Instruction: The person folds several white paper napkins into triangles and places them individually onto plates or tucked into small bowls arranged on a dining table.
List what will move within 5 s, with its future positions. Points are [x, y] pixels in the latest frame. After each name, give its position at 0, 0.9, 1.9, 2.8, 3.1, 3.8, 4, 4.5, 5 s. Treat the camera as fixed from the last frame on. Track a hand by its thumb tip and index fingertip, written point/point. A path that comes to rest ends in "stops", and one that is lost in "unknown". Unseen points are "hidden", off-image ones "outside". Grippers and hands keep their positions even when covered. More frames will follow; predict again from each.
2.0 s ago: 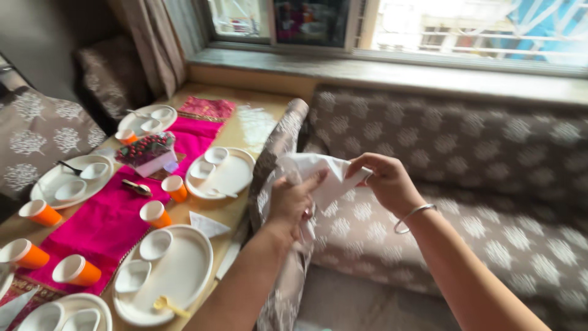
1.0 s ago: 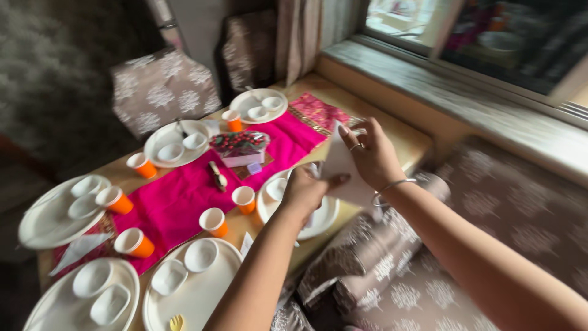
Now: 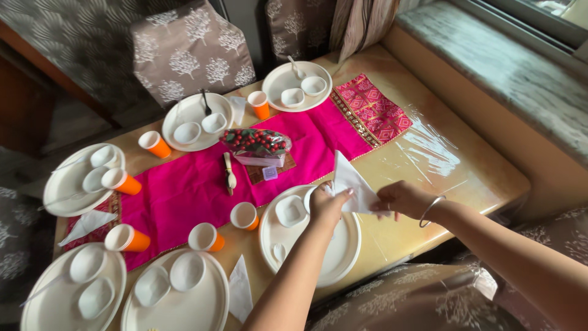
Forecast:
white paper napkin: [351, 187] [366, 205] [382, 206] stops
folded bunch of white napkins: [327, 230] [339, 215] [252, 255] outside outside outside outside outside outside
left hand: [351, 188]/[344, 185] [351, 214]/[352, 215] [227, 222]/[233, 201] outside outside outside outside outside outside
right hand: [372, 205]/[374, 210] [367, 219]/[381, 208] [266, 230]/[259, 218] outside outside outside outside outside outside

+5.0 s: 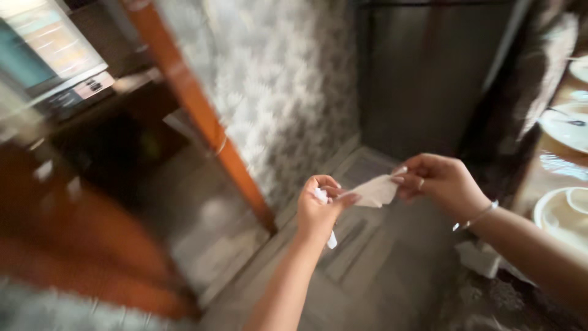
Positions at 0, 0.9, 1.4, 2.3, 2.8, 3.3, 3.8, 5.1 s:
white paper napkin: [372, 192] [485, 94] [569, 77] outside outside outside outside outside
folded bunch of white napkins: [329, 234] [454, 70] [509, 68] outside outside outside hidden [583, 51]
left hand: [358, 190]/[336, 181] [484, 65]/[484, 61] [548, 38]/[544, 38] outside outside outside outside outside
right hand: [403, 177]/[398, 172] [504, 82]/[496, 83] outside outside outside outside outside outside

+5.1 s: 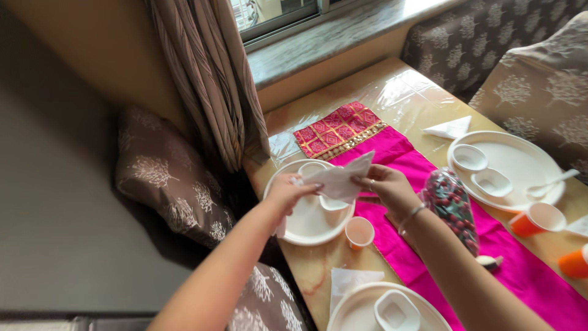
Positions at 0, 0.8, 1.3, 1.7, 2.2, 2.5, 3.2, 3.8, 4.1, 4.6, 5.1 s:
white paper napkin: [340, 180] [270, 142] [270, 146] [273, 147] [271, 151] [276, 164] stops
folded bunch of white napkins: [280, 225] [252, 181] [251, 184] [242, 180] [228, 173] [228, 165] [412, 222] outside outside outside outside
left hand: [321, 187]/[314, 189] [261, 149]/[256, 149] [261, 154]/[249, 156] [263, 153]/[250, 151] [265, 155]/[261, 156] [268, 146]/[261, 146] [402, 218]/[397, 188] outside outside outside outside
right hand: [357, 178]/[354, 171] [283, 137]/[282, 133] [284, 139]/[282, 138] [287, 137]/[285, 131] [287, 145]/[279, 145] [303, 129]/[290, 129] [430, 257]/[424, 241] outside outside outside outside

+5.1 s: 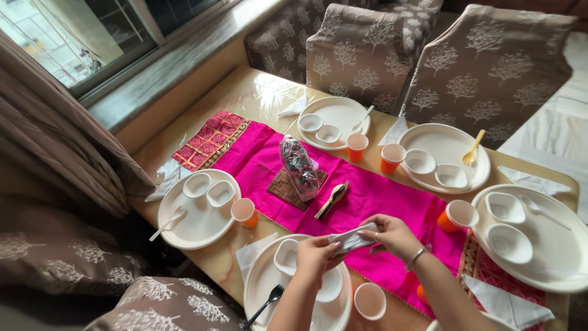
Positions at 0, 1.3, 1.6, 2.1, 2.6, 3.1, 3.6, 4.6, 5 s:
folded bunch of white napkins: [354, 239] [323, 196] [320, 199] [318, 204] [321, 202] [325, 196] stops
bunch of disposable cutlery: [333, 200] [332, 175] [322, 190] [324, 192] [327, 193] stops
small lilac plastic box: hidden [310, 157] [310, 157] [310, 157] [310, 157] [310, 157] [310, 157] [310, 156] [325, 153]
left hand: [339, 243]/[342, 240] [316, 205]/[314, 211] [315, 211]/[314, 203] [320, 216]/[318, 212] [322, 214]/[317, 211] [325, 217]/[318, 209] [296, 202]/[285, 197] [299, 220]/[295, 197] [285, 180]/[287, 175]
right hand: [362, 230]/[361, 224] [348, 181]/[340, 176] [331, 192]/[323, 192] [328, 199]/[320, 199] [331, 199]/[323, 198] [340, 197]/[342, 194] [332, 173]/[332, 170] [311, 166]/[308, 154] [320, 171]/[332, 148]

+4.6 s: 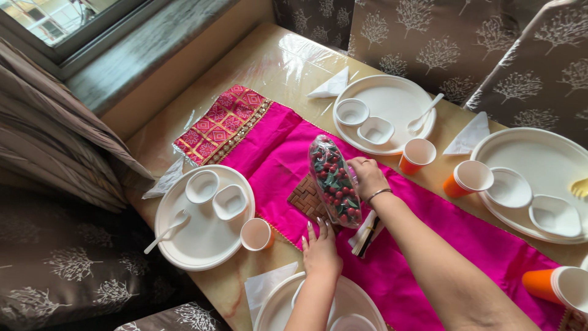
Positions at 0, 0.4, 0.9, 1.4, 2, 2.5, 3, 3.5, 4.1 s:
small lilac plastic box: [352, 171] [392, 204] [373, 310] outside [292, 275] [304, 235] [310, 213] stops
left hand: [330, 255]/[326, 222] [319, 219]/[322, 208] [378, 250]/[387, 251] [320, 326]/[320, 303] [269, 306]/[264, 293] [252, 316]/[252, 311] outside/[274, 322] outside outside
right hand: [350, 180]/[348, 164] [376, 218]/[400, 185] [385, 314]/[377, 271] outside [297, 277]/[288, 249] [313, 202]/[307, 192] [366, 314]/[364, 298] outside outside

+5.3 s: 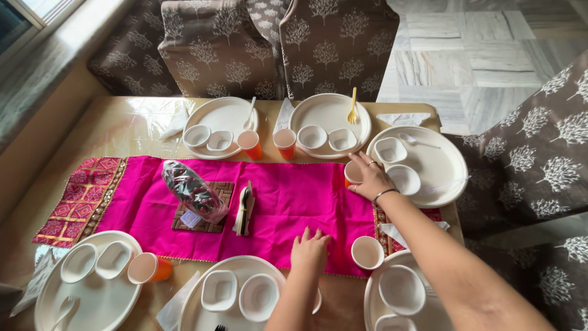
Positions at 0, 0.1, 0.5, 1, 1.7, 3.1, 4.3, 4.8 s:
white plate with bowls and cutlery: [413, 299] [413, 299] [413, 299] [413, 299] [413, 299] [413, 299] [444, 318] [456, 328]
left hand: [326, 253]/[329, 236] [327, 254]/[329, 237] [322, 251]/[321, 235] [311, 248]/[312, 236] [362, 183]/[364, 181] [430, 232]/[431, 227] outside [298, 297]/[295, 288]
right hand: [350, 189]/[353, 154] [350, 187]/[350, 158] [419, 181]/[431, 170] [440, 221]/[447, 226] [470, 195]/[469, 196] [467, 168]/[468, 161] [497, 316]/[502, 299] [502, 268]/[511, 251]

